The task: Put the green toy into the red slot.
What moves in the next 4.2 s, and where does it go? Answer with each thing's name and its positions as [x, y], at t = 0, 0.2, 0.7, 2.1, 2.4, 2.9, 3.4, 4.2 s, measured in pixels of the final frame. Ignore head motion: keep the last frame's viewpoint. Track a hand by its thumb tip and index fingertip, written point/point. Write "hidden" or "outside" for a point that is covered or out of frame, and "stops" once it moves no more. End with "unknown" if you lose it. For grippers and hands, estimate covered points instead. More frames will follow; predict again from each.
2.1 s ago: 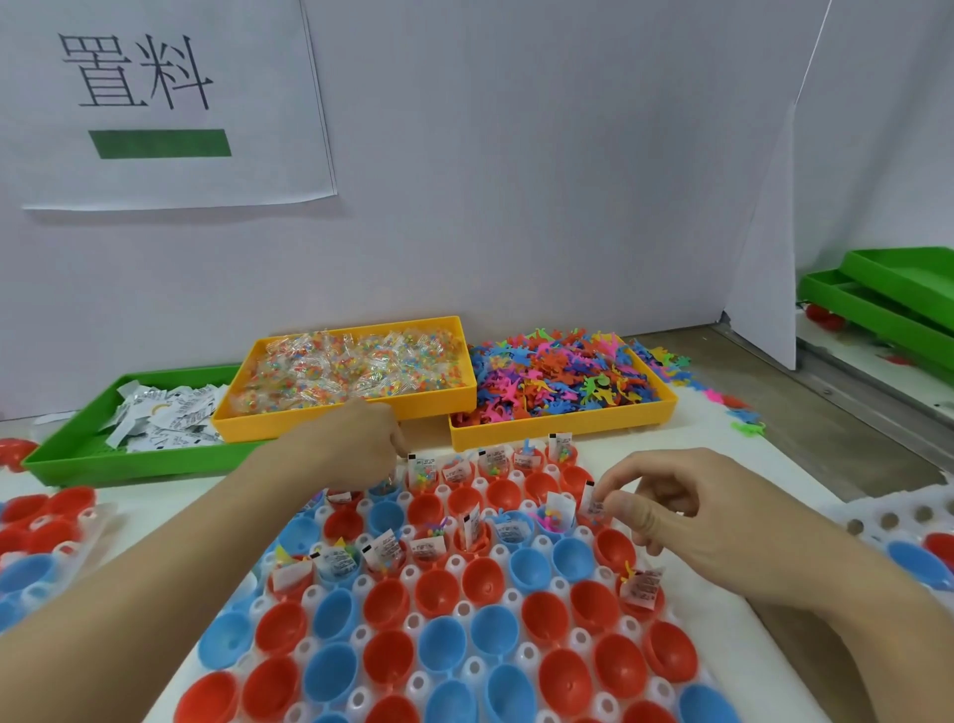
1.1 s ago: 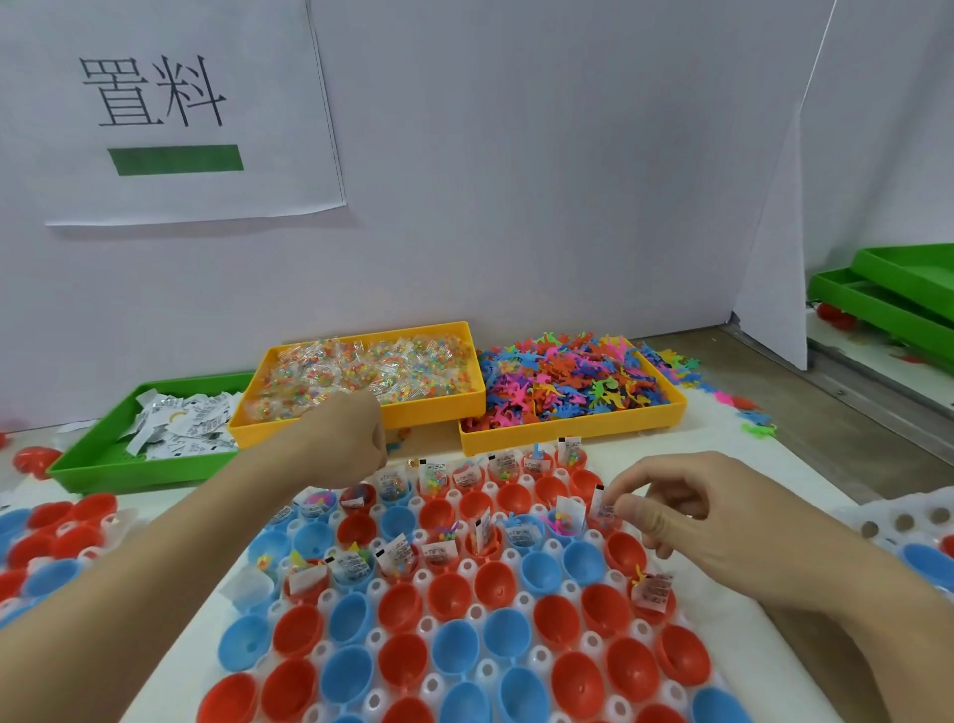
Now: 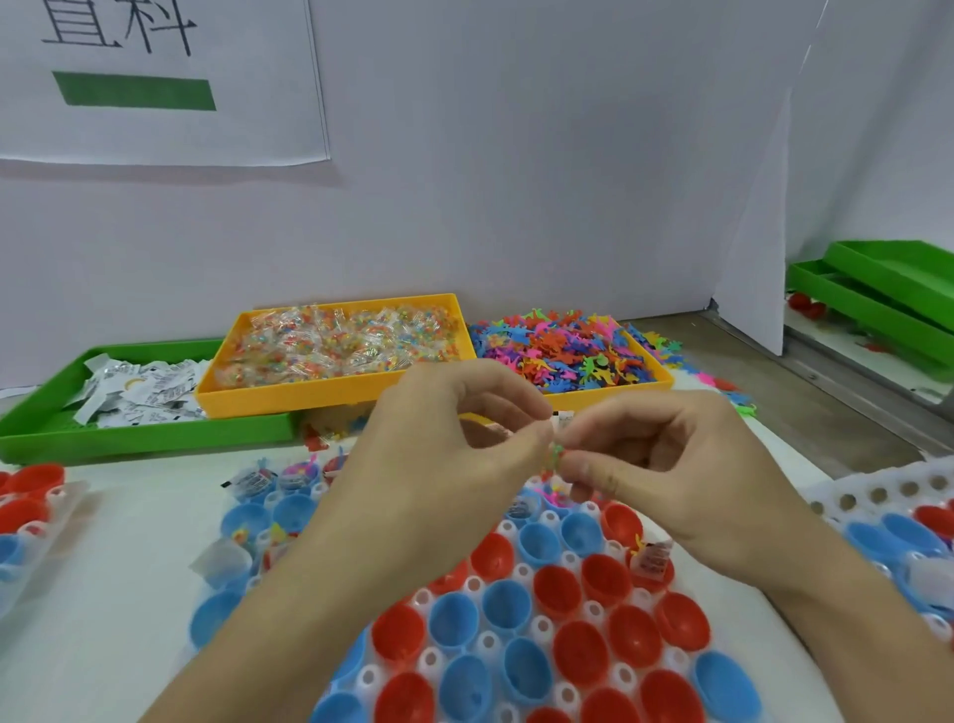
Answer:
small clear packet with yellow toy: [555, 452] [552, 459] [619, 483] [649, 579] [652, 582] [654, 584] [686, 602] [686, 602]
left hand: [553, 435]/[561, 426] [557, 459]/[562, 441] [573, 450]/[570, 421] [449, 356]/[475, 354] [445, 351]/[472, 347] [420, 337]/[444, 332] [192, 375]/[216, 376] [118, 472]/[169, 455]
right hand: [564, 469]/[552, 448] [566, 463]/[556, 437] [611, 469]/[606, 457] [623, 575]/[639, 561] [616, 573]/[622, 564] [615, 561]/[621, 565] [632, 413]/[614, 415] [692, 390]/[738, 386]

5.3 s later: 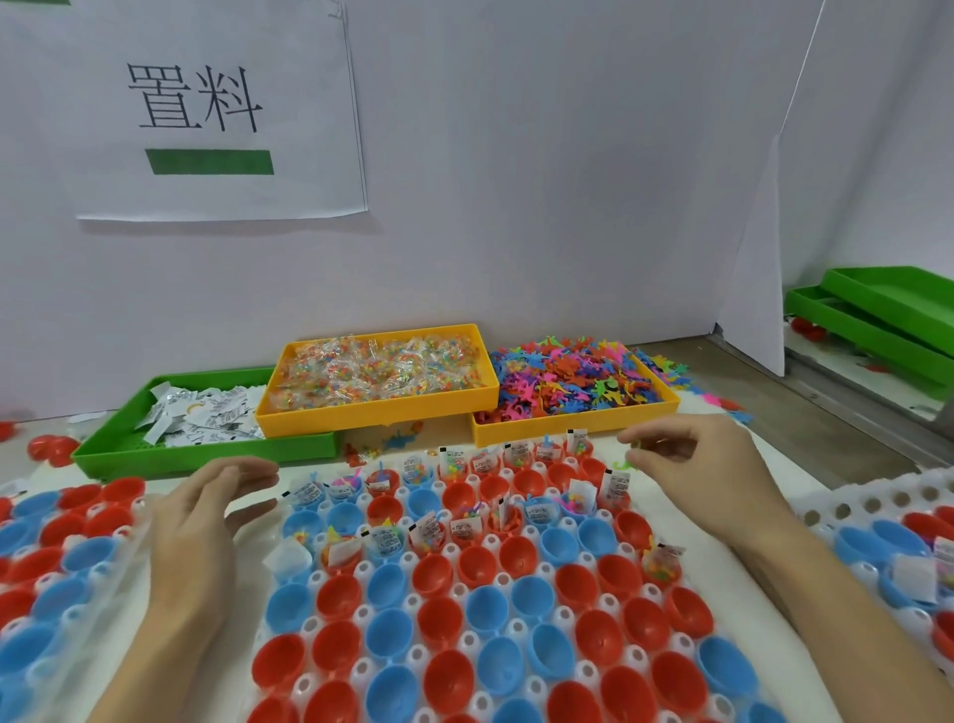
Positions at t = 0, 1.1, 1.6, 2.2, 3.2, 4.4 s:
green plastic toy figure: [634, 444] [595, 573] [645, 602] stops
small clear packet with colorful toy: hidden hidden [435, 454] [435, 454] [438, 447] [587, 464]
white paper sachet: hidden hidden hidden [465, 464] hidden [585, 435]
left hand: [229, 475]/[273, 466] [250, 478]/[292, 475] [264, 478]/[303, 477] [285, 471]/[314, 472] [443, 456]/[447, 454] [601, 440]/[586, 440]
right hand: [625, 450]/[614, 439] [583, 567]/[571, 542] [625, 427]/[598, 447] [630, 436]/[629, 475] [629, 436]/[619, 473] [590, 455]/[590, 446]

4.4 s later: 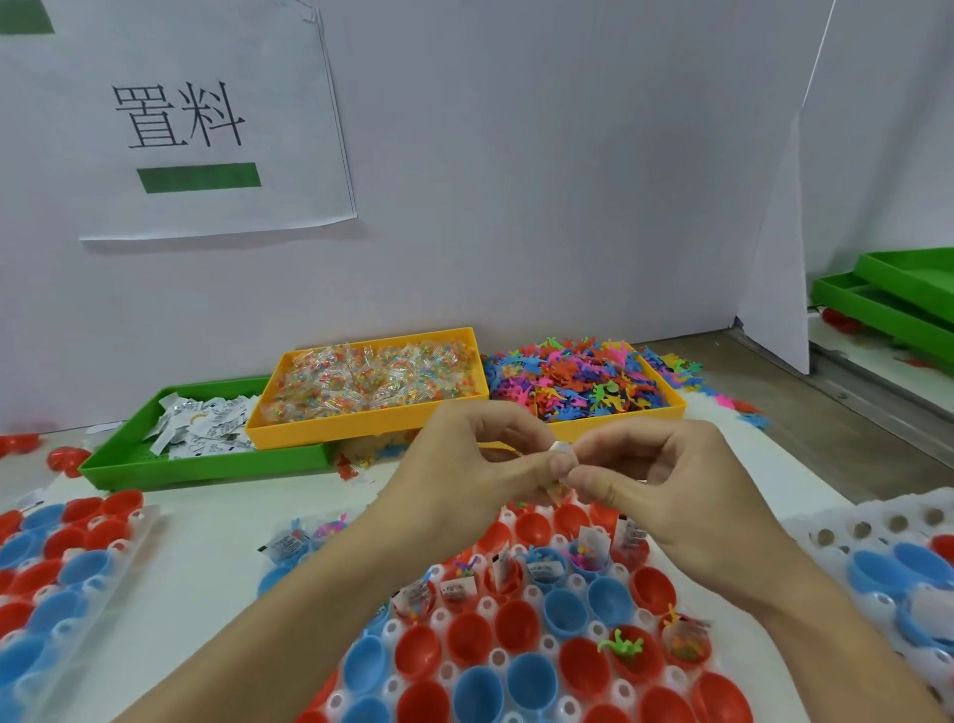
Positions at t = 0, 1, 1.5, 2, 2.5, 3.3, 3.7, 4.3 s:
small clear packet with colorful toy: [558, 486] hidden hidden hidden [629, 649] [622, 653] stops
white paper sachet: [562, 452] hidden hidden hidden [633, 570] [631, 616] [636, 631] [628, 624]

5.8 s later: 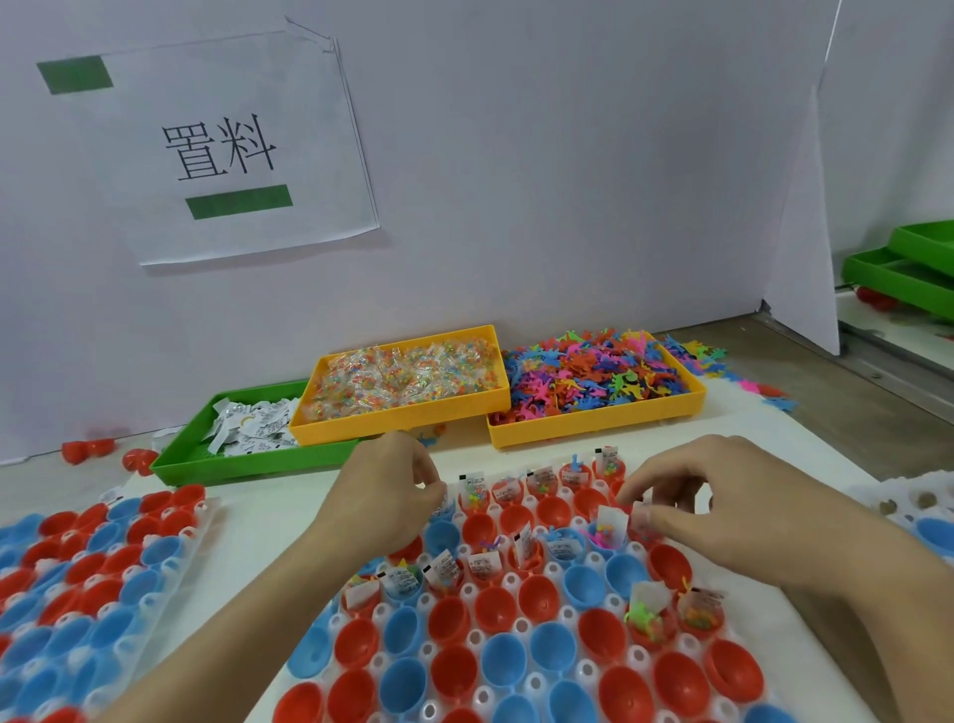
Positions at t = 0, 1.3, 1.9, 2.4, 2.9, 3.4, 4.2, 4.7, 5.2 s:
tiny yellowish toy piece: hidden hidden hidden [478, 444] [551, 421] [561, 464] hidden hidden hidden
left hand: [443, 472]/[439, 481] [248, 493]/[287, 496] [231, 499]/[273, 495] [233, 504]/[272, 501] [241, 507]/[273, 501] [239, 513]/[274, 502] [246, 512]/[275, 506] [242, 507]/[276, 505] [234, 504]/[275, 506]
right hand: [627, 507]/[614, 513] [673, 428]/[650, 435] [621, 445]/[597, 463] [445, 408]/[471, 442] [532, 404]/[529, 426] [553, 459]/[547, 464] [379, 429]/[441, 464] [360, 433]/[410, 448] [382, 448]/[451, 463]

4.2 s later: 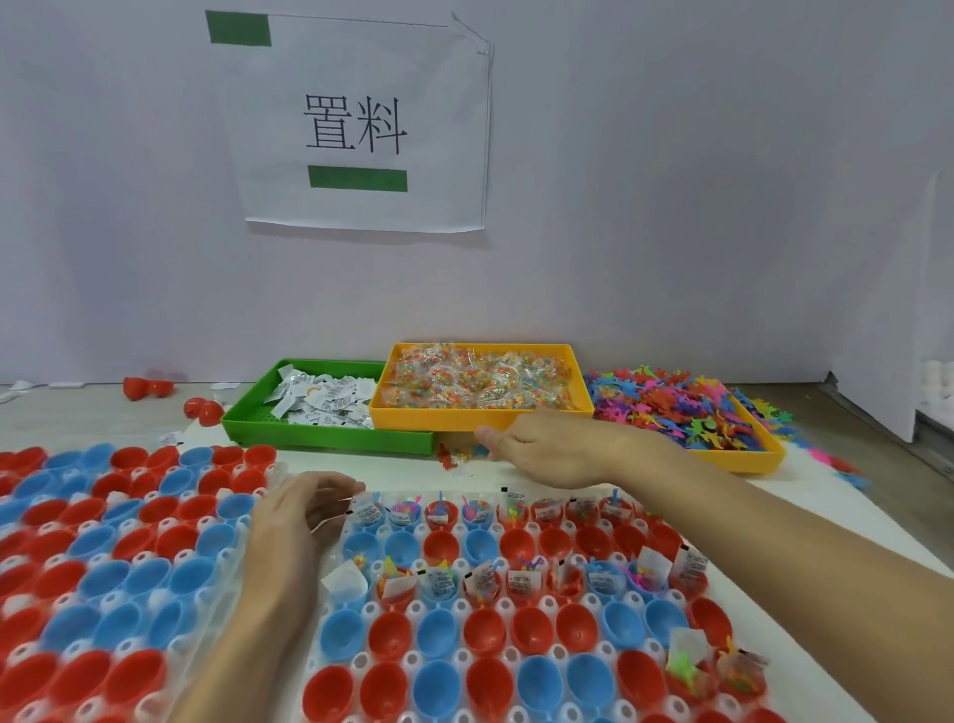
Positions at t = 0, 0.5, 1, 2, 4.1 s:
blue plastic toy figure: hidden hidden hidden [613, 534] [640, 670]
right hand: [474, 429]/[515, 474] [450, 429]/[478, 452] [465, 447]/[530, 476] [606, 537]/[610, 539] [455, 444]/[471, 467]

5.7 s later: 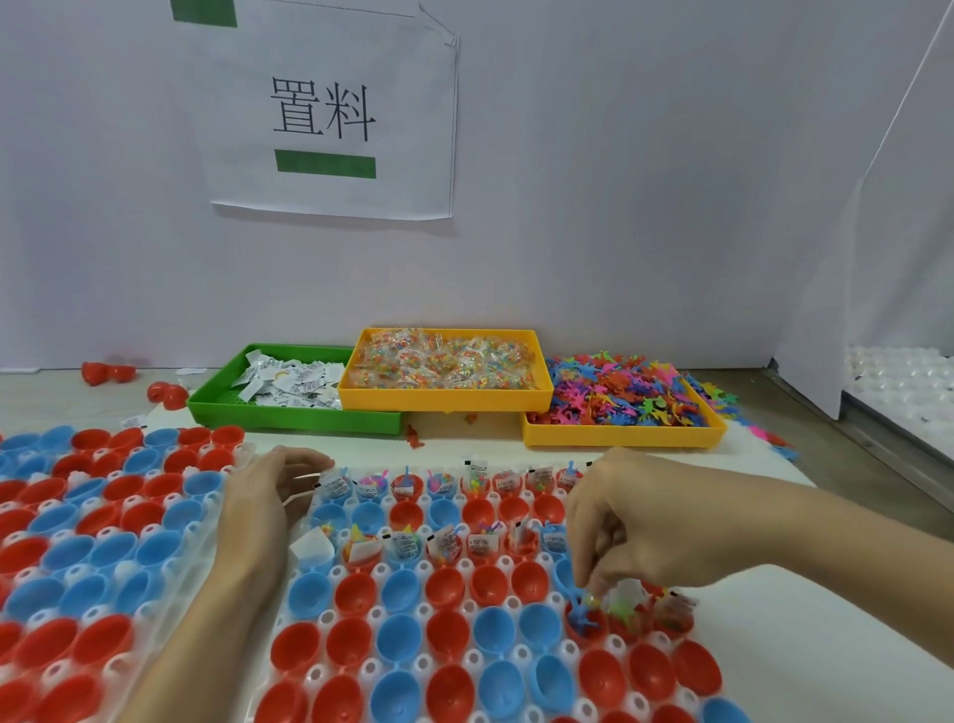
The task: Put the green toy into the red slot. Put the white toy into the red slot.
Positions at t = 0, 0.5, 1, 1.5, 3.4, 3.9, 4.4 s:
small clear packet with orange toy: [590, 601] [587, 622] [586, 617] [600, 627] [600, 627] hidden hidden
left hand: [288, 453]/[328, 460] [287, 452]/[329, 459] [287, 454]/[330, 461] [294, 459]/[325, 465] [303, 464]/[330, 466] stops
right hand: [580, 576]/[573, 583] [561, 602]/[545, 590] [549, 592]/[540, 604] [493, 414]/[481, 424] unknown

